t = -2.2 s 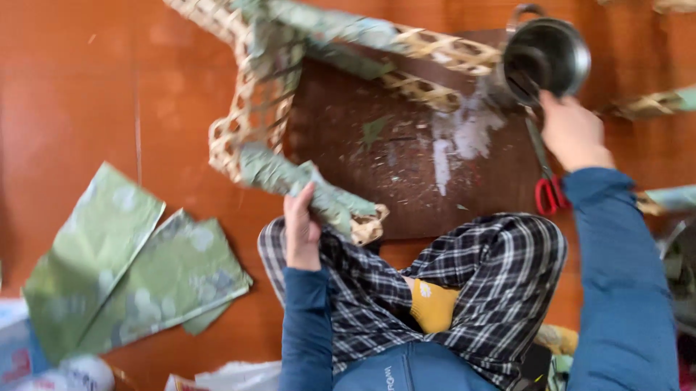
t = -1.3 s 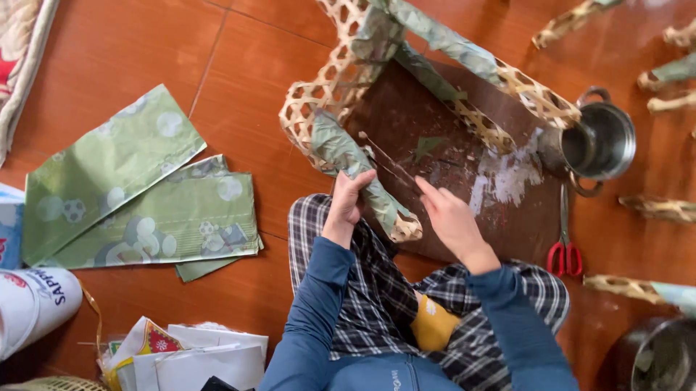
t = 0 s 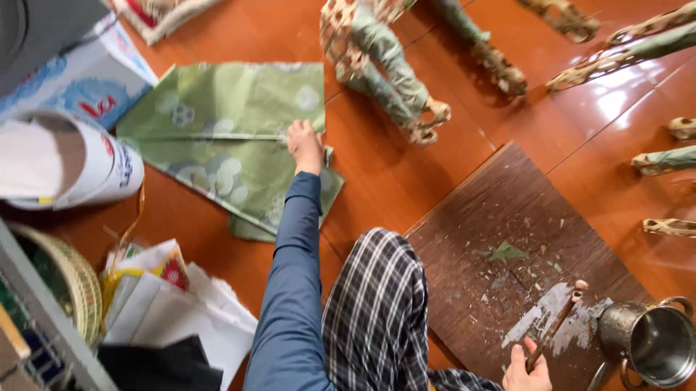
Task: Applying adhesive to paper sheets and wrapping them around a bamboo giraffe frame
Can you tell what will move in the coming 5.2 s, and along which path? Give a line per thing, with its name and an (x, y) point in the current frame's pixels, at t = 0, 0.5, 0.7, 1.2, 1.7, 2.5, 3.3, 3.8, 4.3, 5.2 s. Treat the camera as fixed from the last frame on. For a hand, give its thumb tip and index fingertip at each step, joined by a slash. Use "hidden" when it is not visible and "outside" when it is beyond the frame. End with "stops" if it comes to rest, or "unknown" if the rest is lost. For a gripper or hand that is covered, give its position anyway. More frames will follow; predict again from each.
green patterned paper sheet: (234, 101) (350, 222) (454, 264) (521, 288) (477, 280) (498, 261) (502, 268) (497, 264) (502, 262) (506, 262)
wooden glue sticks: (556, 324) (509, 303) (566, 335) (645, 373) (642, 367) outside (570, 388) (600, 349) (592, 362) (513, 355)
left hand: (318, 135)/(310, 126) (443, 248)/(441, 241) (495, 346)/(505, 338) (467, 284)/(470, 269) (439, 245)/(426, 219) (445, 240)/(439, 220) (435, 244)/(436, 224) (436, 239)/(436, 224) stops
right hand: (520, 348)/(526, 341) (480, 329)/(477, 318) (516, 339)/(505, 340) outside (654, 390)/(645, 380) outside outside/(541, 390) (554, 378)/(574, 362) (551, 372)/(561, 382) (500, 385)/(500, 378)

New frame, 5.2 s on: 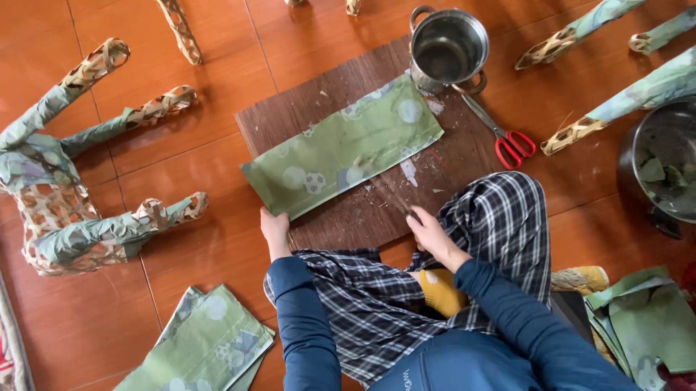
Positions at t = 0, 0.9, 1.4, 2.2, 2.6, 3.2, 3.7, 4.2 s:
wooden glue sticks: (391, 191) (444, 81) (451, 51) (433, 70) (323, 162) (400, 175) (373, 140) (412, 122)
left hand: (282, 214)/(272, 207) (284, 209)/(276, 204) (282, 199)/(272, 201) (284, 204)/(274, 201) (282, 210)/(273, 202) (282, 211)/(274, 204) (283, 208)/(274, 201) (282, 205)/(272, 200)
right hand: (409, 214)/(410, 208) (453, 126)/(457, 133) (474, 66)/(473, 51) (461, 97)/(458, 102) (351, 184)/(349, 181) (398, 204)/(401, 201) (396, 172)/(388, 150) (416, 157)/(414, 140)

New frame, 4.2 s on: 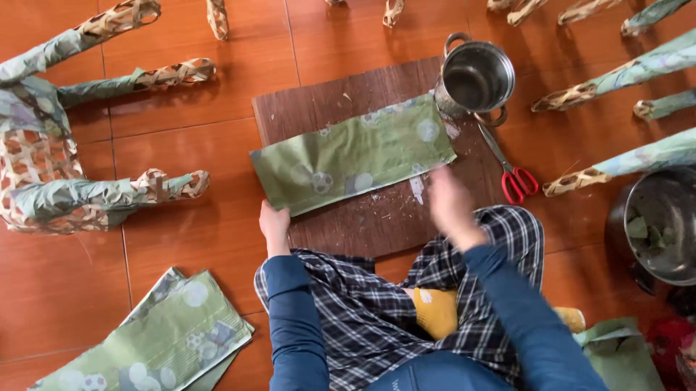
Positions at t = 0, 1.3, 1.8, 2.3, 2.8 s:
wooden glue sticks: (435, 152) (296, 191) (290, 218) (343, 221) (320, 184)
left hand: (284, 211)/(275, 204) (281, 211)/(283, 205) (272, 205)/(276, 204) stops
right hand: (433, 187)/(434, 171) (339, 210)/(314, 197) (336, 237)/(309, 224) (372, 245)/(362, 233) (335, 201)/(331, 197)

